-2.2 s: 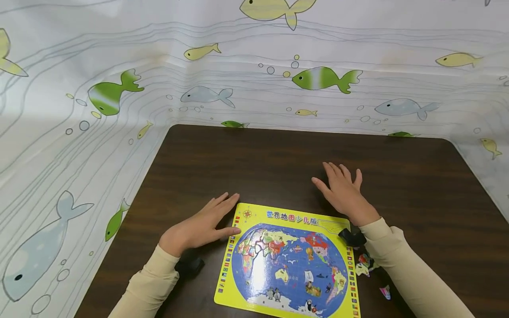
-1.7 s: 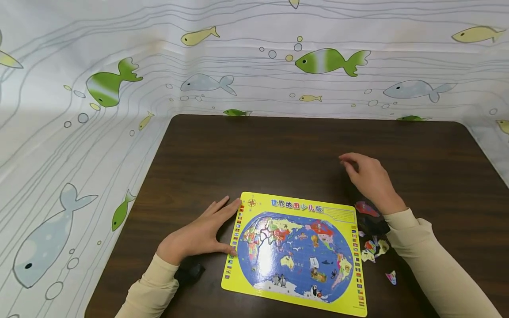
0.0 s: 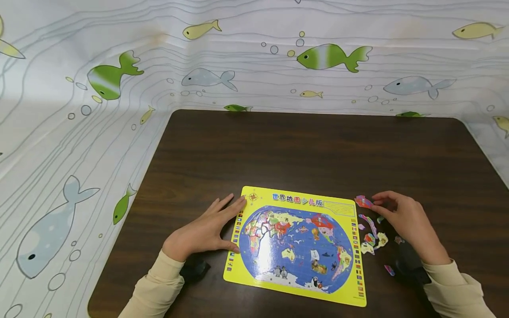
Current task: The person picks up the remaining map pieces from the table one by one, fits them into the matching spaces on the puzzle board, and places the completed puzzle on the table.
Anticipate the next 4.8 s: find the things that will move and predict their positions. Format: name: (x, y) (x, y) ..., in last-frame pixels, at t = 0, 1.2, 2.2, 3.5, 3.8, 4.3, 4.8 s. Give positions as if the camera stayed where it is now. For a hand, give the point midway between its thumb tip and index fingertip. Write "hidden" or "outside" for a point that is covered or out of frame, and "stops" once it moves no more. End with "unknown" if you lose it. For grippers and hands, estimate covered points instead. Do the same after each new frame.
red map puzzle piece: (364, 202) (365, 202) (366, 201) (347, 210) (343, 212) (336, 216) (324, 221)
right hand: (371, 206) (372, 210) (374, 208) (356, 217) (351, 219) (345, 223) (337, 226)

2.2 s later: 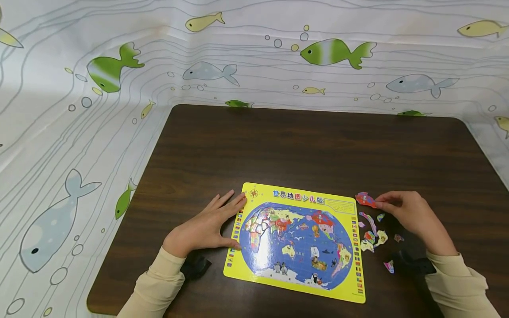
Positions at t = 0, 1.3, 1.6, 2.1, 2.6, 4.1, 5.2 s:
red map puzzle piece: (367, 200) (348, 208) (343, 209) (336, 214) (325, 219) stops
right hand: (374, 206) (357, 215) (351, 217) (346, 221) (337, 224) (329, 222) (328, 223)

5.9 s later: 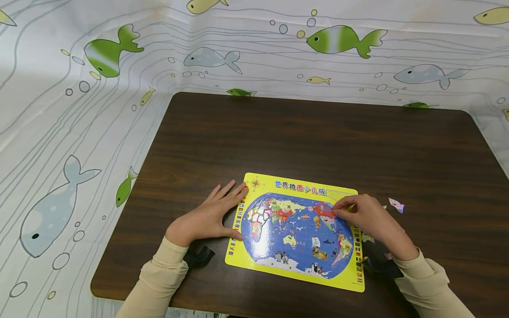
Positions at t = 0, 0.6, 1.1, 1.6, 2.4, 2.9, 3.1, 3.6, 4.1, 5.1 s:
right hand: (330, 215) (328, 215) (328, 216) (332, 211) (340, 206) (375, 201) (390, 201) (406, 204) (407, 206) (402, 207)

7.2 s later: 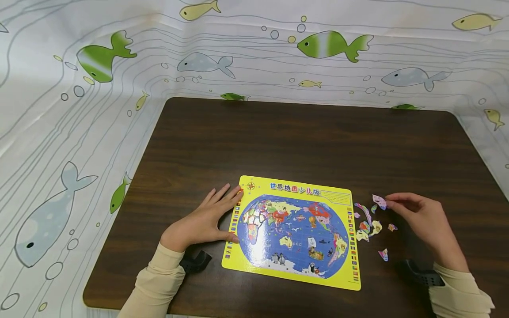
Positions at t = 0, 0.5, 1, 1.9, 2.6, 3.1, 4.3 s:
pink-purple map puzzle piece: (379, 202) (371, 205) (360, 207) (345, 211) (339, 214) (333, 215) (323, 218)
right hand: (385, 202) (376, 204) (364, 205) (348, 209) (342, 211) (336, 212) (325, 218)

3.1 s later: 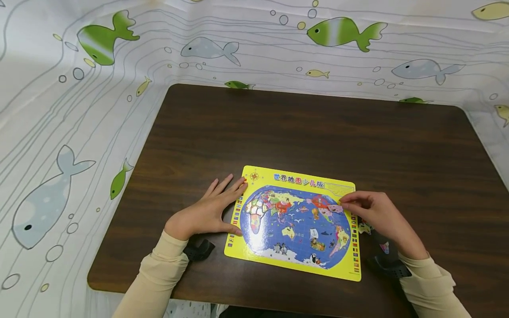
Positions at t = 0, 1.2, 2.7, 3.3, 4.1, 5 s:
pink-purple map puzzle piece: (336, 208) (326, 211) stops
right hand: (339, 206) (327, 211) (326, 211) (346, 198) (369, 198) (382, 199)

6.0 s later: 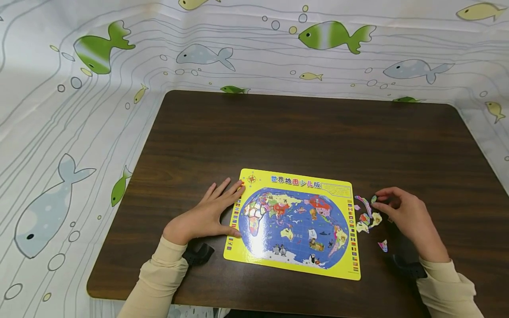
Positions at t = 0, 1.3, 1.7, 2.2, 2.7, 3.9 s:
small pale green puzzle piece: (374, 200) (375, 192) (375, 192) (373, 189) stops
right hand: (374, 201) (376, 196) (374, 197) (378, 194) (374, 192) (372, 190)

